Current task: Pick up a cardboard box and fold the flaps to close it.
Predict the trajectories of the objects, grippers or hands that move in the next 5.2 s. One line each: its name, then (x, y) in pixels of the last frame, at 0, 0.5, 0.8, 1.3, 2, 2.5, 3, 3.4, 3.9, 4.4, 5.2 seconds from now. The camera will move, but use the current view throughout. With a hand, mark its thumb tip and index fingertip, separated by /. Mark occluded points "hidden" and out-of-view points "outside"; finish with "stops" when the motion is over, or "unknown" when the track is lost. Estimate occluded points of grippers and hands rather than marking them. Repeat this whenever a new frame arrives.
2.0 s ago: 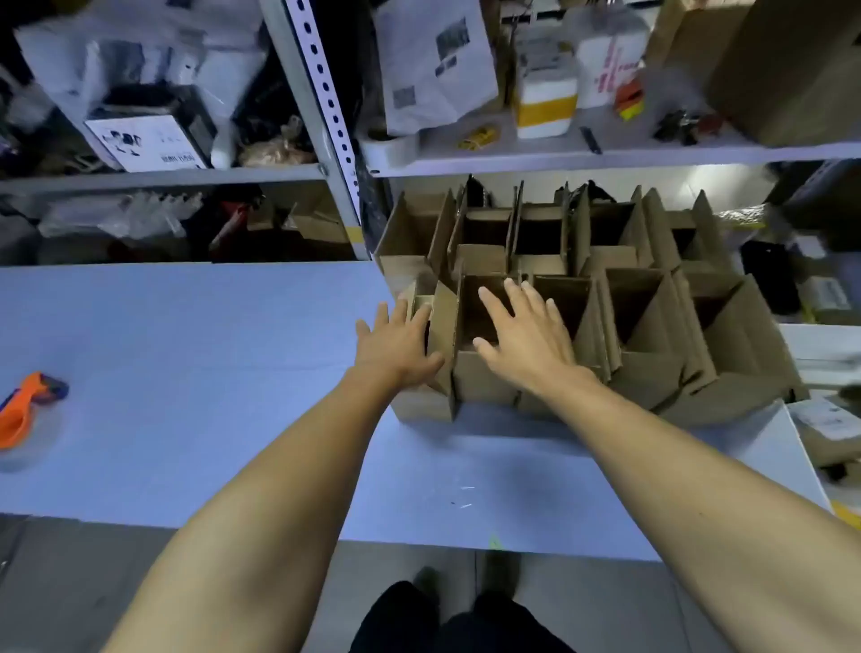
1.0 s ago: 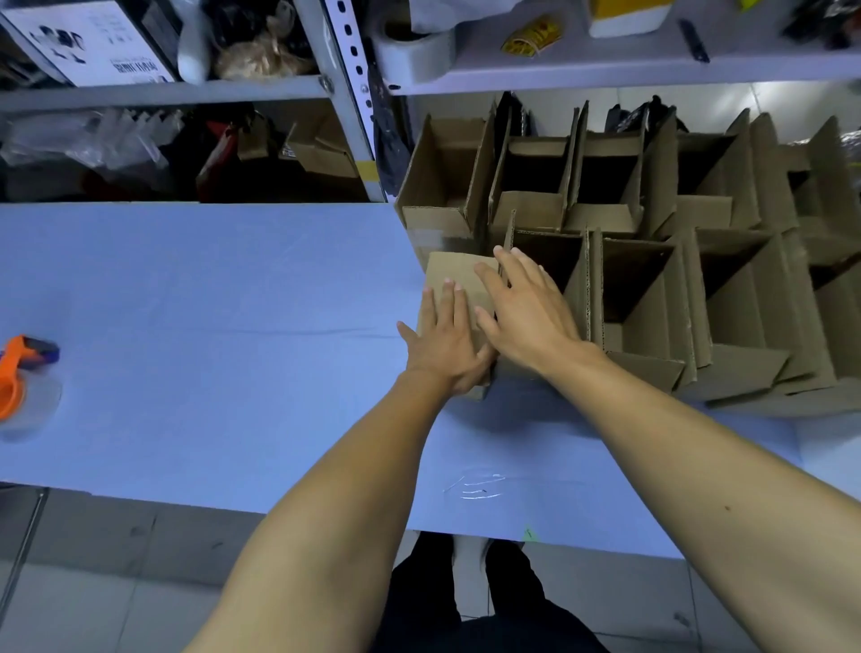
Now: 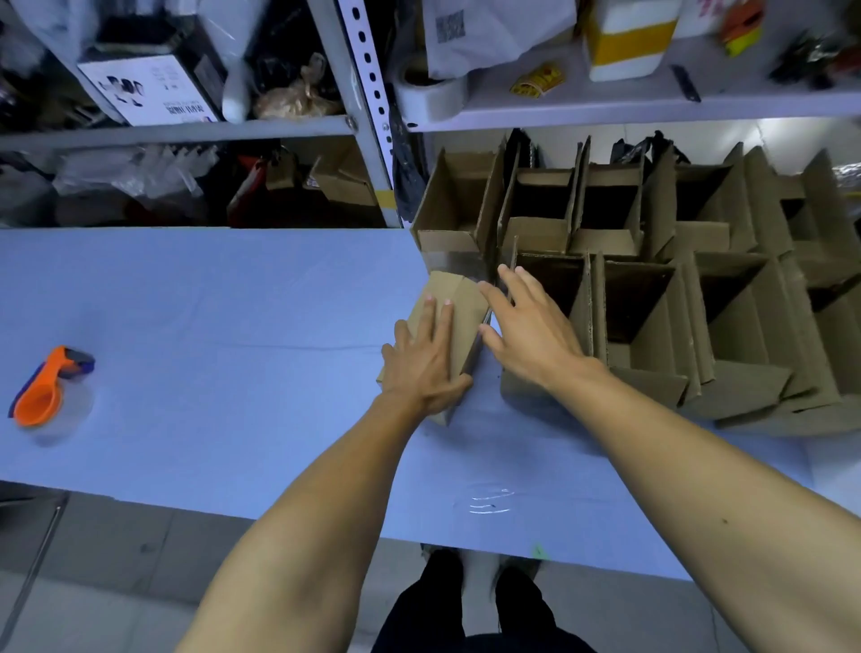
small brown cardboard box: (444, 339) (397, 313) (354, 331) (202, 369) (13, 360) outside outside outside outside outside outside
left hand: (467, 375)/(445, 301) (417, 332)/(383, 243) (370, 345)/(324, 256) (228, 382)/(173, 300) (37, 374)/outside outside outside outside outside outside outside
right hand: (483, 323)/(486, 278) (461, 286)/(460, 229) (411, 294)/(406, 232) (248, 339)/(227, 282) (55, 326)/(34, 270) outside outside outside outside outside outside

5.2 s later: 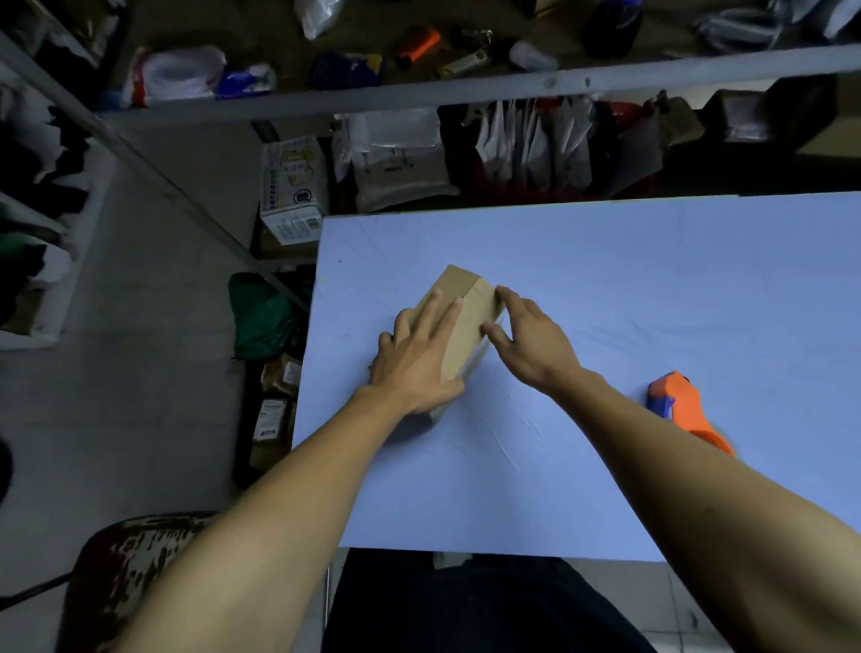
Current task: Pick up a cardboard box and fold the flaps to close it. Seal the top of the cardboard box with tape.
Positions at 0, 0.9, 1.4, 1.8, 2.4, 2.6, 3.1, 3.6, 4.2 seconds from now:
small brown cardboard box: (447, 334) (435, 332) (447, 337) (509, 362) (582, 387) (584, 387) (569, 381) (523, 376) (488, 390)
orange and blue tape dispenser: (686, 415) (686, 415) (686, 415) (686, 415) (718, 436) (724, 448) (716, 406) (680, 335) (550, 324)
left hand: (459, 378)/(455, 297) (453, 374)/(461, 308) (471, 378)/(476, 319) (530, 409)/(546, 348) (583, 428)/(611, 365) (583, 429)/(612, 366) (567, 421)/(596, 357) (526, 415)/(555, 352) (476, 421)/(521, 362)
right hand: (486, 322)/(499, 292) (476, 313)/(488, 303) (490, 324)/(506, 312) (559, 356)/(577, 316) (660, 433)/(685, 417) (656, 454)/(687, 403) (684, 423)/(705, 375) (617, 341)/(677, 292) (550, 317)/(565, 280)

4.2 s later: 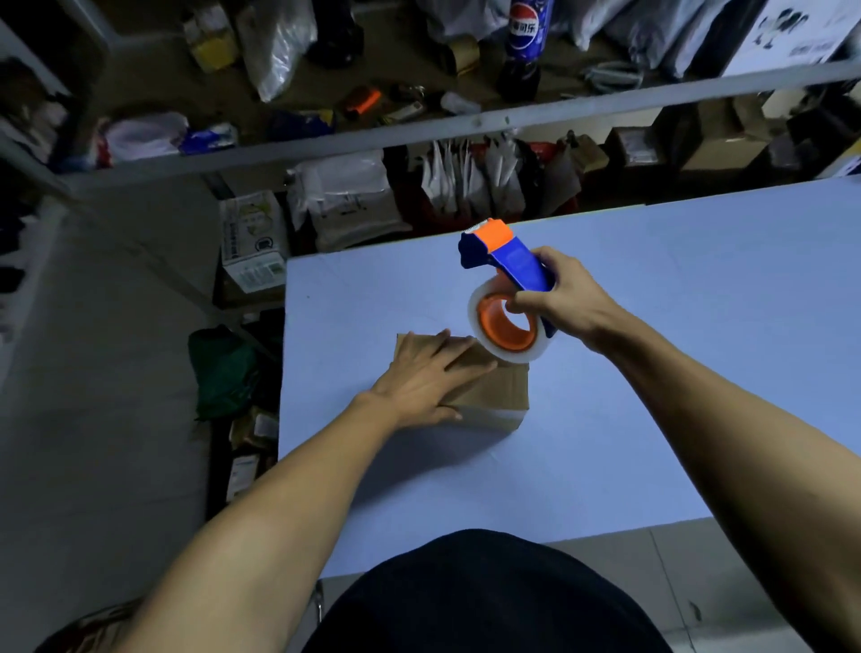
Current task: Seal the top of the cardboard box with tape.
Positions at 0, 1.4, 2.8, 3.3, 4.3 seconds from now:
small brown cardboard box: (464, 384) (455, 409) (470, 440) (469, 442) (463, 443)
orange and blue tape dispenser: (507, 288) (436, 330) (432, 371) (431, 372) (427, 378)
left hand: (458, 415)/(490, 353) (416, 361)/(411, 348) (411, 381)/(386, 375) (416, 380)/(406, 373) (419, 388)/(413, 404)
right hand: (508, 302)/(515, 271) (431, 325)/(414, 286) (402, 354)/(397, 340) (397, 366)/(399, 351) (388, 377)/(404, 362)

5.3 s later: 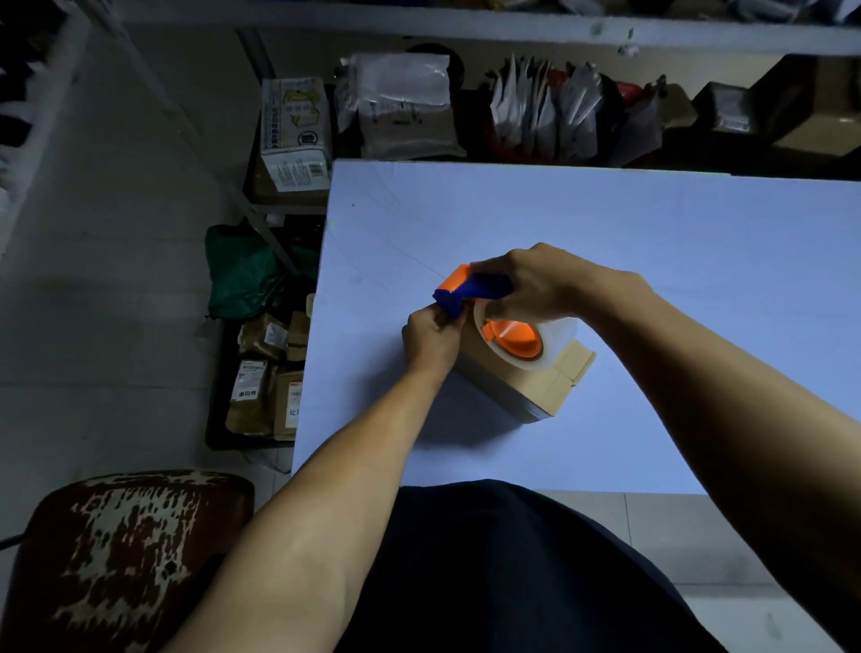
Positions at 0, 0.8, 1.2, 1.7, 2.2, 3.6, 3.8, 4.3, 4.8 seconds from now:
small brown cardboard box: (518, 368) (505, 346) (506, 346) (502, 344) (501, 346) (458, 323) stops
orange and blue tape dispenser: (503, 314) (543, 313) (545, 312) (542, 325) (535, 324) (536, 328) (535, 328) (544, 342) (546, 346)
left hand: (460, 307)/(460, 323) (460, 289)/(467, 284) (460, 295)/(455, 283) (451, 309)/(457, 286) (464, 333)/(483, 251) (440, 355)/(447, 266) (438, 356)/(443, 268) (438, 357)/(445, 269) (504, 386)/(508, 281)
right hand: (481, 301)/(466, 264) (529, 310)/(512, 261) (536, 304)/(520, 255) (536, 320)/(512, 276) (529, 318)/(506, 277) (546, 338)/(522, 284) (544, 341)/(521, 289) (558, 359)/(535, 304) (558, 364)/(538, 307)

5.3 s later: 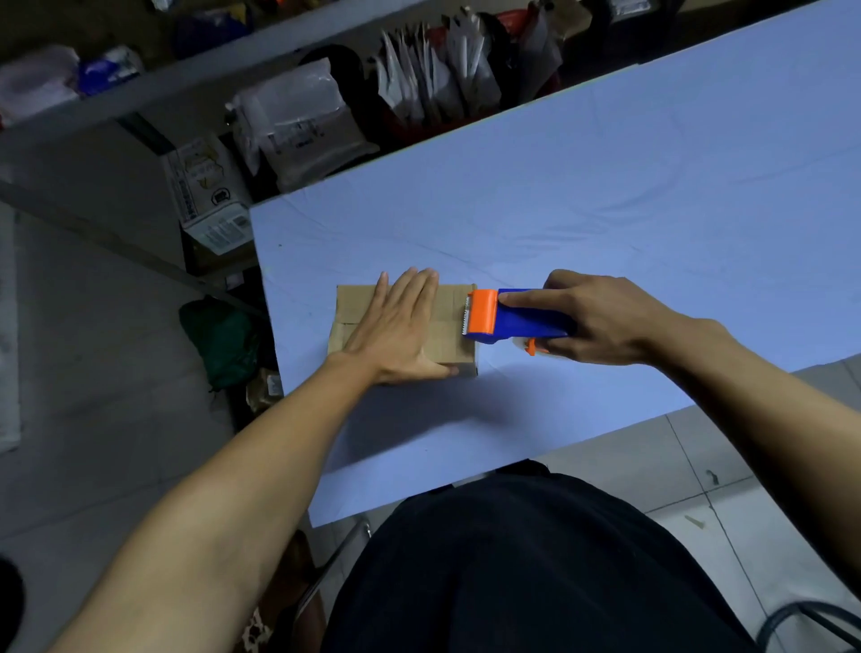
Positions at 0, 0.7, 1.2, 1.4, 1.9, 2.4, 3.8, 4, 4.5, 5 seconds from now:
small brown cardboard box: (402, 331) (406, 325) (402, 326) (387, 333) (373, 339) (373, 341) (374, 343) (371, 342) (387, 370) (440, 393)
orange and blue tape dispenser: (518, 319) (528, 325) (506, 329) (490, 332) (480, 342) (498, 342) (494, 342) (496, 360) (525, 305) (527, 311)
left hand: (460, 367)/(430, 270) (495, 366)/(474, 272) (483, 358)/(467, 276) (469, 359)/(452, 278) (454, 371)/(438, 290) (455, 375)/(437, 291) (443, 328)/(445, 302) (444, 334)/(442, 303) (445, 297)/(422, 292) (424, 301)/(418, 329)
right hand: (534, 337)/(500, 290) (533, 345)/(519, 298) (497, 355)/(494, 281) (478, 354)/(477, 283) (477, 367)/(471, 316) (498, 366)/(493, 320) (462, 357)/(476, 332) (467, 374)/(481, 348) (481, 296)/(492, 272) (479, 286)/(474, 272)

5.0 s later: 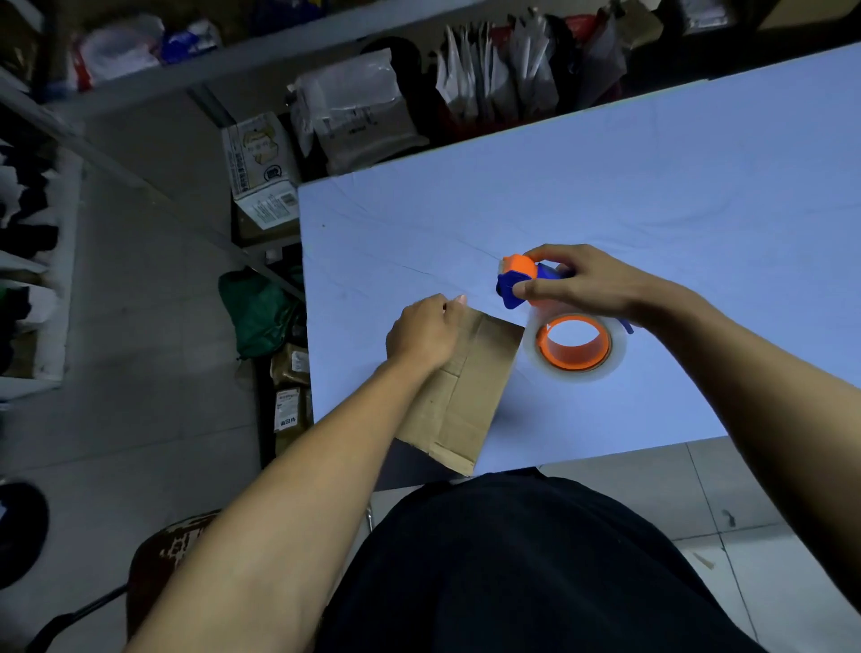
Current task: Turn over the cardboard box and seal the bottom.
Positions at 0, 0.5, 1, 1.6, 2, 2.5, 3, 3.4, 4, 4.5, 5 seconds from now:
orange and blue tape dispenser: (561, 315) (556, 290) (544, 272) (542, 284) (541, 297) (569, 344) (566, 361) stops
left hand: (457, 295)/(448, 322) (487, 263)/(497, 286) (484, 256)/(485, 267) (476, 261)/(480, 279) (456, 259)/(459, 279) (437, 286)/(432, 307) (442, 293)/(437, 315) (450, 277)/(443, 301) (454, 280)/(443, 302) (455, 284)/(443, 306) (454, 288)/(444, 314)
right hand: (516, 285)/(512, 271) (513, 268)/(506, 245) (527, 294)/(510, 227) (533, 289)/(512, 222) (531, 307)/(515, 237) (562, 352)/(549, 283) (559, 365)/(551, 296) (561, 354)/(558, 285) (565, 357)/(559, 290) stops

